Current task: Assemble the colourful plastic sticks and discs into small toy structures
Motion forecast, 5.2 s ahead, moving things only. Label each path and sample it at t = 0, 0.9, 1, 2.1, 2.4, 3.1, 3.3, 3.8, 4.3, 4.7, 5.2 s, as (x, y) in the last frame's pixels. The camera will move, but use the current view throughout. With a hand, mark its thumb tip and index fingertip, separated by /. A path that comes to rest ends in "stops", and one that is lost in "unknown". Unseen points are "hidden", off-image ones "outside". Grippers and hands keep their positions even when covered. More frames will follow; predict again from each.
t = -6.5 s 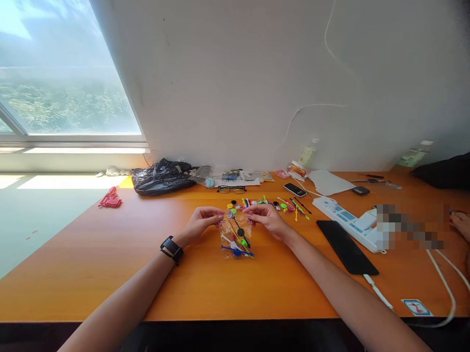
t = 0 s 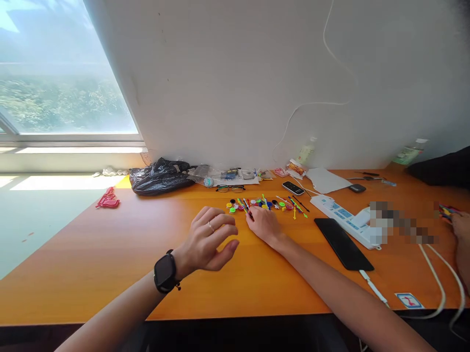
blue plastic stick: (246, 207) (238, 209) (236, 209) (235, 211) (235, 213) (236, 213) (239, 211) (241, 215) (240, 216) (240, 217) (238, 220)
right hand: (249, 214)/(250, 217) (245, 211)/(250, 213) (244, 213)/(248, 215) (242, 214)/(240, 216) (241, 214)/(243, 219) (240, 218)/(238, 223) (242, 217)/(239, 220) (245, 212)/(242, 220) (241, 216)/(239, 225) (242, 218)/(238, 225) (241, 218)/(243, 231)

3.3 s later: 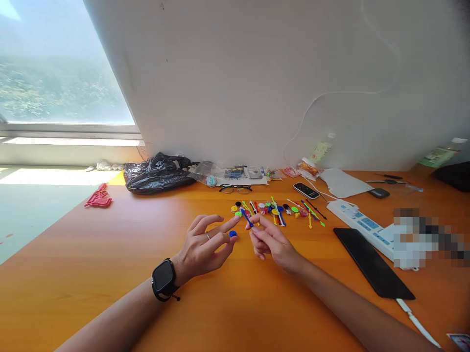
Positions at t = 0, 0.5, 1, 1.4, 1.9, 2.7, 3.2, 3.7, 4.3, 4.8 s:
blue plastic stick: (248, 219) (251, 224) (249, 226) (249, 227) (246, 231) (242, 236) (236, 237) (246, 221) (238, 224) (233, 230)
left hand: (230, 237)/(228, 245) (231, 240)/(235, 243) (234, 242)/(238, 244) (235, 245)/(237, 247) (237, 251)/(232, 255) (237, 250)/(238, 250) (239, 241)/(239, 238) (216, 211)/(216, 223) (219, 214)/(219, 217) (232, 229)/(231, 232)
right hand: (251, 227)/(247, 230) (256, 221)/(252, 230) (252, 227)/(248, 236) (252, 229)/(247, 238) (251, 230)/(253, 244) (245, 237)/(248, 249) (243, 238)/(245, 251) (248, 225)/(248, 226) (242, 232)/(242, 226) (237, 232)/(239, 232)

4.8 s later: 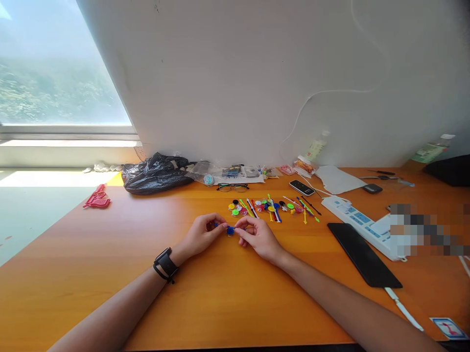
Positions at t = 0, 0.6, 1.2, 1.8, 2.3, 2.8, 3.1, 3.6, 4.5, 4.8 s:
left hand: (230, 225)/(228, 229) (229, 228)/(232, 231) (232, 235)/(235, 234) (231, 235)/(233, 235) (231, 234)/(233, 232) (231, 234)/(233, 238) (231, 235)/(232, 239) (230, 235)/(234, 228) (231, 230)/(228, 223) (230, 227)/(227, 222)
right hand: (235, 228)/(236, 228) (238, 230)/(236, 233) (238, 231)/(238, 235) (238, 231)/(238, 235) (239, 231)/(238, 235) (240, 232)/(239, 237) (239, 233)/(238, 237) (238, 233)/(237, 235) (247, 220)/(241, 213) (259, 214)/(267, 244)

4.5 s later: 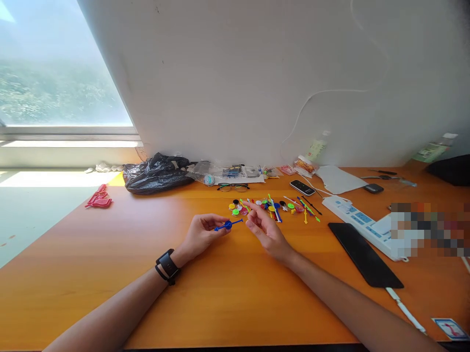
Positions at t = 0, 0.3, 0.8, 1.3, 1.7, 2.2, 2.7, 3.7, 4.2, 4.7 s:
blue plastic disc: (228, 225) (227, 223) (230, 227) (232, 230) (232, 229) (232, 229) (201, 220) (198, 218) stops
blue plastic stick: (228, 225) (228, 224) (230, 227) (230, 227) (232, 229) (232, 229) (204, 218) (199, 217) stops
green plastic disc: (236, 212) (236, 212) (236, 212) (236, 212) (236, 212) (236, 212) (236, 212) (236, 212) (232, 231) (231, 235)
left hand: (231, 229)/(229, 223) (230, 227)/(227, 221) (233, 232)/(232, 225) (235, 236)/(237, 232) (236, 236)/(235, 226) (236, 233)/(235, 231) (210, 216)/(211, 220) (208, 217)/(213, 204) (229, 235)/(231, 234) (232, 238)/(235, 237)
right hand: (247, 220)/(241, 212) (259, 214)/(267, 244) (239, 232)/(234, 233) (237, 235)/(233, 231) (236, 234)/(232, 226) (235, 234)/(233, 229) (241, 233)/(234, 219) (234, 244)/(229, 220) (243, 227)/(241, 224) (253, 218)/(250, 218)

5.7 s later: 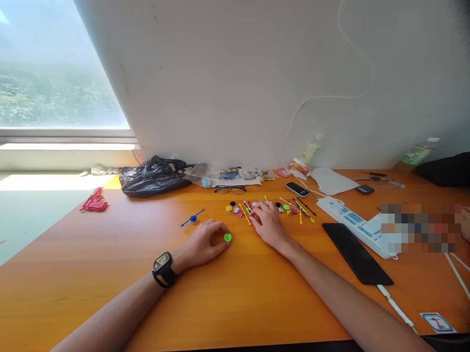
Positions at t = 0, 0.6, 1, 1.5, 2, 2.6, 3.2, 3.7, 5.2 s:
green plastic disc: (228, 238) (225, 235) (225, 230) (227, 230) (228, 234) (228, 234) (230, 232) (228, 228) (213, 213)
green plastic stick: hidden (246, 209) (240, 221) (233, 221) (226, 236) (226, 236) (229, 234) (229, 230) (212, 214)
left hand: (229, 241)/(229, 238) (234, 242)/(230, 235) (233, 238)/(231, 232) (235, 240)/(234, 229) (238, 240)/(241, 235) (232, 238)/(237, 234) (228, 227)/(231, 228) (230, 227)/(230, 227) (217, 213)/(214, 212)
right hand: (253, 215)/(250, 218) (249, 216)/(248, 218) (242, 223)/(241, 223) (242, 227)/(236, 227) (234, 238)/(233, 240) (235, 238)/(235, 242) (237, 231)/(237, 236) (236, 249)/(233, 226) (239, 236)/(257, 248)

